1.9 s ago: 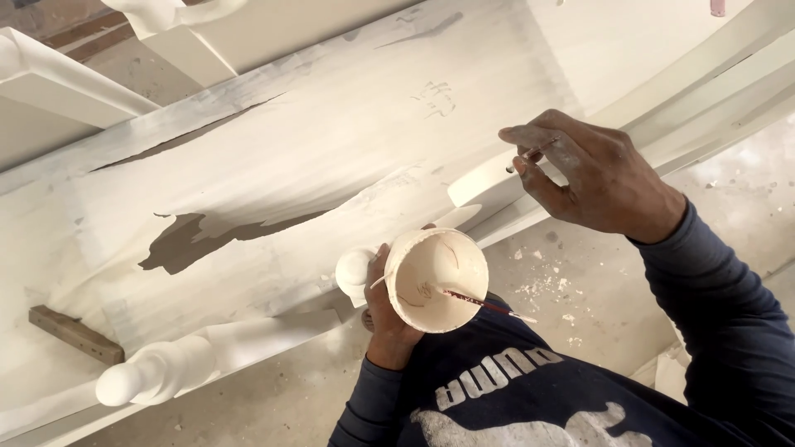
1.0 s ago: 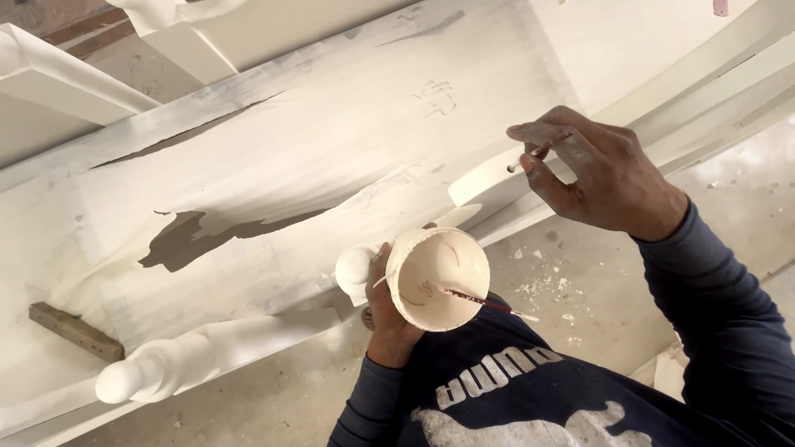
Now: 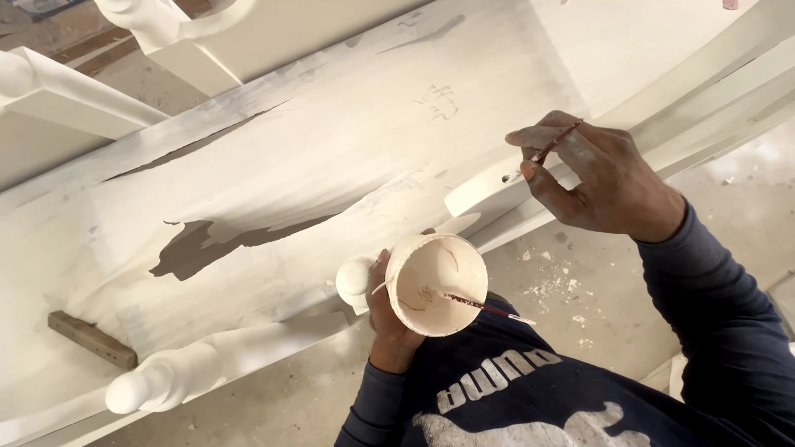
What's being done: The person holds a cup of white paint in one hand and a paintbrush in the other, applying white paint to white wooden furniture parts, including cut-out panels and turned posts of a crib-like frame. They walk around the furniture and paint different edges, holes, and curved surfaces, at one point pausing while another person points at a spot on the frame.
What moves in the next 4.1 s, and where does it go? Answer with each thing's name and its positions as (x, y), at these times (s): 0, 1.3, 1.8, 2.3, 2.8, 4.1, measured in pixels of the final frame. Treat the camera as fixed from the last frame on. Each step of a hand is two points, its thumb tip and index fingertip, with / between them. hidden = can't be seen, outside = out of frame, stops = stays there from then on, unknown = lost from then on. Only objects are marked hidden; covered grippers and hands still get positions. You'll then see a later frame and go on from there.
thin red paintbrush: (547, 148) (545, 149) (538, 160) (528, 167) (531, 157) (576, 146)
thin red paintbrush: (487, 308) (485, 305) (488, 307) (492, 307) (496, 303) (505, 301)
right hand: (527, 166)/(516, 140) (526, 162)/(523, 139) (520, 169)/(520, 152) (517, 177)/(506, 147) (521, 167)/(519, 147) (545, 154)/(559, 147)

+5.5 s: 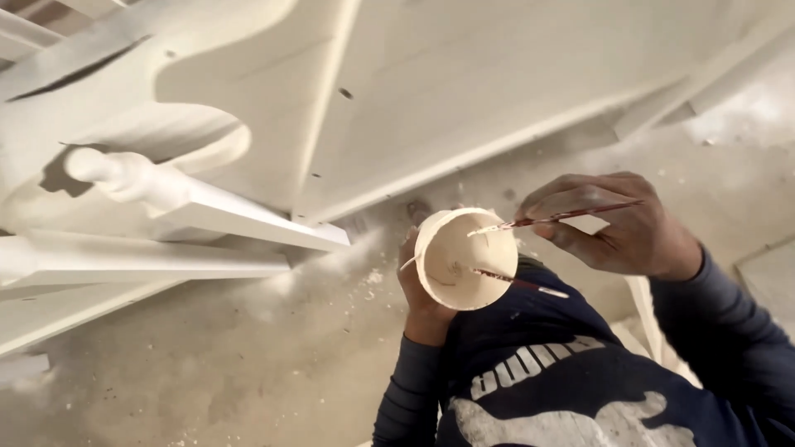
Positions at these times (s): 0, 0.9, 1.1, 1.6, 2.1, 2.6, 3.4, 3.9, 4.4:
white paint cup: (466, 258) (739, 236) outside outside outside outside outside outside outside
thin red paintbrush: (554, 217) outside outside outside outside outside outside outside outside
thin red paintbrush: (515, 282) (794, 275) outside outside outside outside outside outside outside
left hand: (413, 231)/(448, 212) (689, 189)/(732, 188) (766, 167)/outside outside outside outside outside outside outside
right hand: (538, 225)/(538, 206) outside outside outside outside outside outside outside outside

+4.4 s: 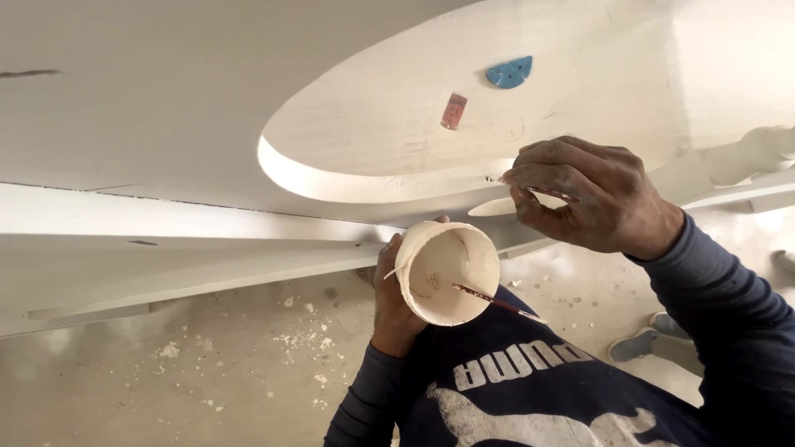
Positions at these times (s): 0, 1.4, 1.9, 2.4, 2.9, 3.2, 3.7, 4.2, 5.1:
white paint cup: (447, 273) (448, 270) (448, 269) (446, 269) (446, 268) (446, 267) (446, 275) (460, 302) (602, 355)
thin red paintbrush: (537, 187) (554, 144) (548, 139) (529, 165) (532, 165) (534, 162) (587, 141) (621, 76) outside
thin red paintbrush: (498, 303) (495, 301) (495, 300) (493, 298) (493, 294) (493, 294) (496, 303) (511, 319) (628, 399)
left hand: (391, 236)/(436, 220) (397, 231)/(438, 218) (396, 231)/(438, 218) (394, 232)/(436, 218) (394, 231)/(437, 217) (396, 231)/(435, 219) (390, 241)/(433, 224) (404, 282)/(438, 259) (587, 302)/(624, 310)
right hand: (511, 192)/(520, 179) (534, 152)/(537, 142) (528, 145)/(533, 136) (511, 173)/(515, 154) (513, 170)/(520, 154) (520, 165)/(530, 155) (553, 157)/(559, 133) (537, 145)/(594, 86) outside

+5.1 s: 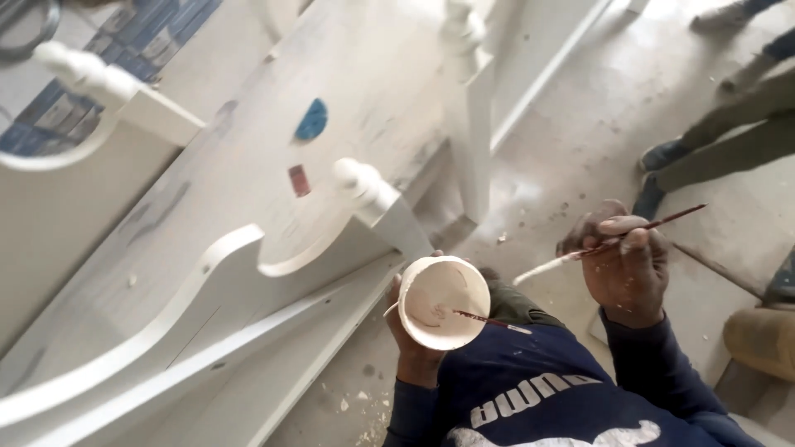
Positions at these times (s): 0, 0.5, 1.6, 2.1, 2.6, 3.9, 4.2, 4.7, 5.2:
white paint cup: (443, 303) (623, 164) outside outside outside outside outside outside outside
thin red paintbrush: (609, 243) (779, 81) outside outside outside outside outside outside outside
thin red paintbrush: (488, 320) (672, 182) outside outside outside outside outside outside outside
left hand: (395, 276)/(437, 254) (570, 136)/(609, 129) outside outside outside outside outside outside outside
right hand: (639, 236)/(603, 233) (768, 88)/(784, 95) outside outside outside outside outside outside outside

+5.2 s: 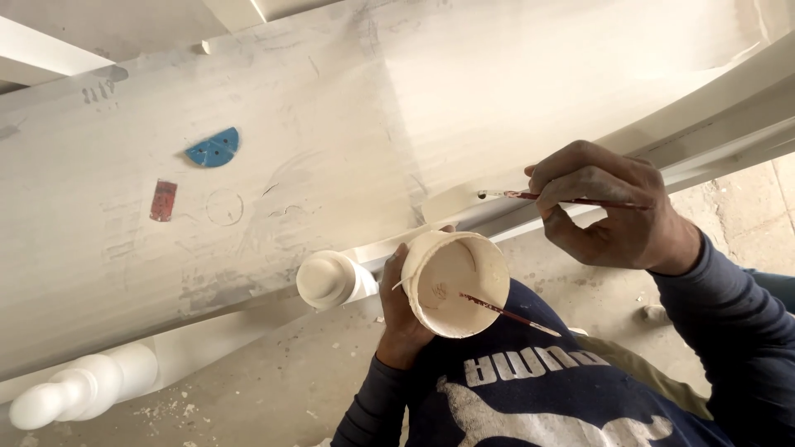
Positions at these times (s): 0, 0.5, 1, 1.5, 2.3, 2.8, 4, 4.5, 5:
white paint cup: (456, 284) (453, 284) (452, 287) (449, 285) (449, 283) (450, 283) (451, 281) (441, 298) (430, 318)
thin red paintbrush: (565, 200) (513, 196) (495, 181) (495, 186) (496, 188) (494, 187) (498, 174) (551, 194) (571, 214)
thin red paintbrush: (508, 314) (505, 315) (504, 319) (500, 316) (499, 315) (499, 314) (500, 313) (481, 329) (481, 357)
left hand: (399, 247)/(446, 233) (395, 246)/(442, 229) (397, 246)/(441, 229) (394, 243)/(441, 227) (396, 242)/(439, 225) (397, 241)/(441, 225) (396, 241)/(442, 226) (388, 257)/(433, 237) (371, 274)/(434, 250)
right hand: (544, 204)/(548, 204) (511, 209)/(515, 197) (497, 190)/(496, 175) (497, 195)/(495, 183) (497, 198)/(499, 183) (493, 193)/(490, 176) (501, 171)/(506, 168) (552, 217)/(538, 206) (557, 257)/(562, 245)

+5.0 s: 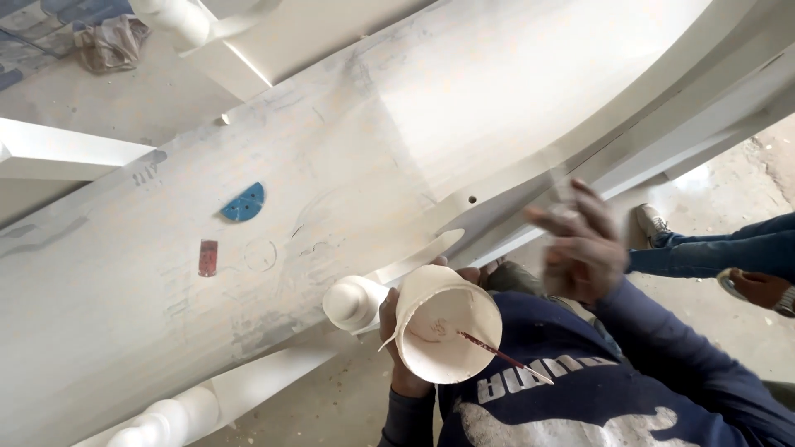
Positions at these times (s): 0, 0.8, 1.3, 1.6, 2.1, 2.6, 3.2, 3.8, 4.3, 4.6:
white paint cup: (448, 325) (724, 294) (788, 300) (725, 317) (663, 351) (611, 379) (668, 401) (724, 401) (728, 345) (735, 290)
thin red paintbrush: (563, 205) outside outside outside outside (762, 424) outside outside outside outside
thin red paintbrush: (503, 356) (769, 344) outside (756, 359) (696, 394) (634, 423) (692, 446) outside (757, 389) (757, 337)
left hand: (387, 292)/(443, 261) (689, 237)/(736, 247) (764, 239)/outside (693, 264)/(738, 281) (632, 298)/(679, 313) (587, 325)/(631, 347) (646, 344)/(692, 369) (698, 347)/(742, 366) (704, 294)/(746, 313) (720, 233)/(761, 261)
right hand: (559, 248)/(560, 236) outside outside outside outside (768, 433)/(738, 410) outside outside outside outside

